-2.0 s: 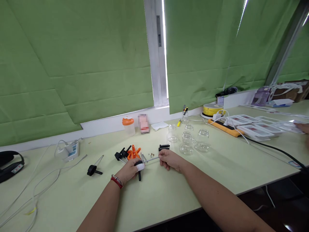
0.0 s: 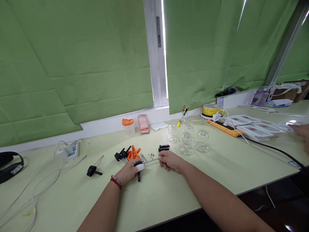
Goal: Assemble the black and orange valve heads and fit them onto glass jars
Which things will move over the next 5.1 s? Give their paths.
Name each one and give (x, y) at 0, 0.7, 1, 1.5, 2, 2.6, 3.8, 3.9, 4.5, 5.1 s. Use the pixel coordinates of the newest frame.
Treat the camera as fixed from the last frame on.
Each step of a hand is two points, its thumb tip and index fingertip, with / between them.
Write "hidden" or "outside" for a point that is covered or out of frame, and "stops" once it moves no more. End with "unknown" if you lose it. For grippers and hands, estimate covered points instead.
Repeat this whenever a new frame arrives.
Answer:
black valve head with metal rod: (141, 164) (136, 159) (104, 154) (106, 161) (105, 162) (101, 164) stops
black valve head with metal rod: (119, 157) (119, 157) (119, 157) (119, 157) (119, 157) (117, 161) (138, 161) (138, 161) (136, 167) (140, 169)
left hand: (146, 165)/(142, 168) (140, 158)/(138, 162) (111, 151)/(108, 155) (111, 160)/(107, 166) (109, 160)/(105, 160) (115, 165)/(118, 160) (140, 161)/(140, 160) (140, 161)/(141, 161) (138, 160)/(138, 167) (146, 171)/(138, 172)
right hand: (158, 158)/(160, 161) (160, 150)/(161, 155) (167, 143)/(166, 146) (158, 159)/(151, 156) (157, 159)/(155, 163) (157, 162)/(155, 163) (160, 149)/(157, 151) (159, 150)/(156, 151) (154, 158)/(153, 161) (161, 151)/(162, 156)

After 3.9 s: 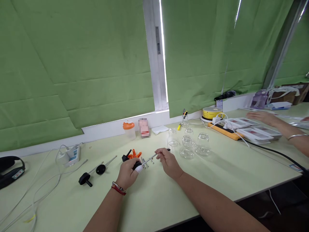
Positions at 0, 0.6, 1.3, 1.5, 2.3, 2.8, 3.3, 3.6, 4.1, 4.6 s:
black valve head with metal rod: (139, 165) (138, 171) (141, 172) (141, 171) (141, 169) stops
small metal spring: (153, 157) hidden hidden hidden (164, 145) stops
left hand: (141, 165)/(142, 165) (139, 164)/(139, 170) (147, 175)/(139, 176) (146, 172)/(139, 175) (147, 169)/(142, 174) stops
right hand: (160, 153)/(157, 155) (155, 161)/(154, 164) (161, 155)/(163, 159) (162, 154)/(163, 158) (160, 163)/(159, 160) (159, 162)/(160, 161) (159, 162)/(160, 163) (159, 162)/(160, 163) (158, 160)/(161, 164) (158, 158)/(161, 164)

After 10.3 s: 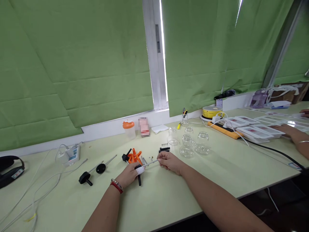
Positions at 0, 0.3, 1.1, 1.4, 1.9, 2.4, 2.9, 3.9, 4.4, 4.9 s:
black valve head with metal rod: (141, 167) (140, 168) (111, 156) (107, 162) (110, 161) (106, 165) stops
black valve head with metal rod: (126, 157) (126, 157) (126, 157) (126, 157) (126, 157) (125, 161) (123, 163) (131, 159) (139, 170) (139, 173)
left hand: (146, 167)/(141, 173) (146, 168)/(141, 173) (117, 155)/(113, 158) (111, 162)/(105, 164) (112, 158)/(107, 156) (123, 164)/(127, 157) (122, 166)/(124, 163) (129, 155)/(134, 159) (141, 161)/(143, 171) (140, 158)/(143, 169)
right hand: (157, 160)/(159, 161) (157, 161)/(160, 163) (157, 157)/(160, 163) (157, 162)/(160, 165) (159, 159)/(160, 162) (159, 165)/(150, 157) (160, 165)/(150, 158) (157, 162)/(152, 163) (157, 156)/(158, 157) (156, 162)/(158, 163)

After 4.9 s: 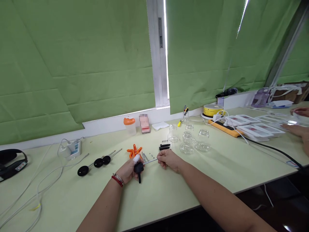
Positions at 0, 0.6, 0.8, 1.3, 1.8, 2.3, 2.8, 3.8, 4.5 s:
left hand: (141, 153)/(144, 164) (145, 167)/(146, 165) (145, 165)/(146, 165) stops

